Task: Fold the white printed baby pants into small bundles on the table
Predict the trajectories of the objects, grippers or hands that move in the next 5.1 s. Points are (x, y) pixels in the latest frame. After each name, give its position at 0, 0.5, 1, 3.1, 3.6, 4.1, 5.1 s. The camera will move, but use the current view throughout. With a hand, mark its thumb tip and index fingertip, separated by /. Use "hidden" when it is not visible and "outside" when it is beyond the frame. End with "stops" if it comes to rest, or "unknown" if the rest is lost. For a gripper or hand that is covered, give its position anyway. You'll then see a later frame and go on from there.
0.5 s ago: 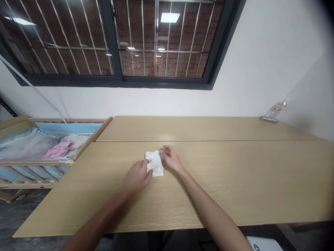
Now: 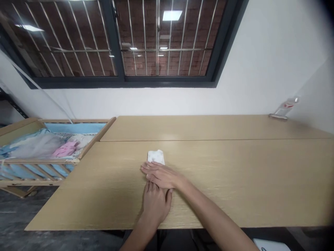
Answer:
white printed baby pants: (156, 160) (155, 164) (156, 163) hidden hidden (129, 209) (156, 176)
left hand: (168, 189)/(163, 177) (169, 189)/(160, 172) (156, 176)/(153, 172) unknown
right hand: (146, 176)/(140, 168) (153, 163)/(148, 155) (163, 149)/(163, 142) (112, 243)/(107, 233) unknown

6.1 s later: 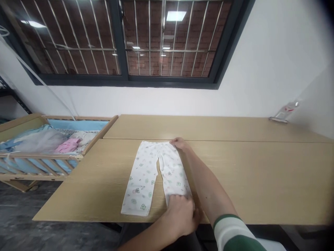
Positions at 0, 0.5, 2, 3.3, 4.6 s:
white printed baby pants: (158, 174) (158, 174) (142, 181) (141, 175) (147, 178)
left hand: (201, 212)/(191, 208) (193, 208)/(189, 210) (125, 207)/(119, 227) (142, 230)/(141, 212) (141, 220)/(143, 207)
right hand: (170, 142)/(173, 143) (169, 143)/(173, 143) (142, 142)/(140, 140) (128, 200)/(118, 188) (152, 171)/(148, 172)

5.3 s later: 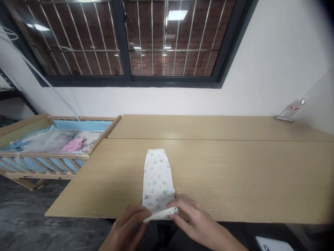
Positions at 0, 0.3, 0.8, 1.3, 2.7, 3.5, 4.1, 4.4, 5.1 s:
white printed baby pants: (158, 183) (158, 170) (159, 167) (157, 165) (159, 160) (158, 155) stops
left hand: (145, 221)/(151, 215) (150, 162)/(151, 158) (154, 152)/(154, 148) (168, 195)/(160, 183) (152, 159)/(151, 161) (151, 153)/(151, 149) (162, 159)/(157, 145) (162, 162)/(156, 149) (159, 161)/(150, 149)
right hand: (173, 213)/(167, 210) (167, 163)/(164, 159) (165, 150)/(165, 147) (146, 183)/(139, 175) (167, 173)/(162, 165) (165, 152)/(169, 144) (159, 157)/(157, 146) (156, 159)/(155, 149) (158, 160)/(162, 147)

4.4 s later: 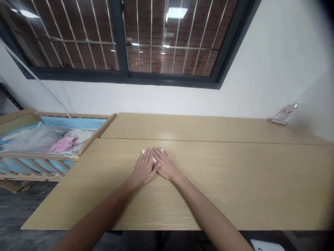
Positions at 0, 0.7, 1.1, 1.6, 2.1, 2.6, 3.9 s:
white printed baby pants: (153, 157) (154, 157) (155, 158) (155, 155) (158, 160) stops
left hand: (159, 164)/(153, 151) (156, 163)/(147, 150) (158, 165)/(154, 152) (148, 161)/(152, 154) (149, 157)/(148, 151) (151, 169)/(153, 160) (165, 182)/(162, 170)
right hand: (153, 162)/(152, 151) (155, 162)/(159, 148) (158, 165)/(160, 148) (164, 160)/(159, 152) (165, 150)/(170, 146) (164, 154)/(167, 151) (160, 157)/(157, 147)

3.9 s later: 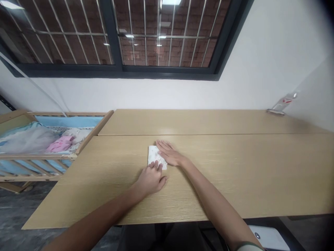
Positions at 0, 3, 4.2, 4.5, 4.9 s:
white printed baby pants: (157, 158) (135, 219) (156, 171) stops
left hand: (165, 176)/(161, 165) (75, 183)/(74, 175) (140, 139)/(139, 137) (190, 185)/(182, 188) (203, 213)/(193, 209)
right hand: (158, 152)/(155, 142) (169, 175)/(170, 165) (169, 137)/(169, 137) stops

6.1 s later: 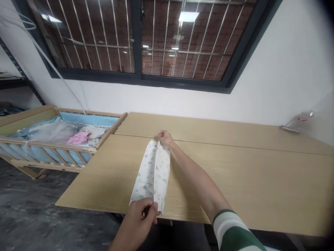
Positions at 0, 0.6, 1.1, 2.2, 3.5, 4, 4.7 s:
white printed baby pants: (152, 176) (150, 177) (151, 171) (152, 177) (170, 179) (165, 166) (164, 167)
left hand: (157, 201)/(154, 222) (131, 204)/(130, 216) (149, 219)/(147, 201) (152, 221)/(155, 207) (155, 205)/(157, 197) (160, 148)/(158, 148) (158, 148)/(157, 146)
right hand: (158, 138)/(158, 135) (150, 141)/(149, 139) (130, 178)/(124, 166) (153, 146)/(151, 140) (182, 200)/(174, 192) (170, 150)/(170, 148) (170, 152)/(167, 146)

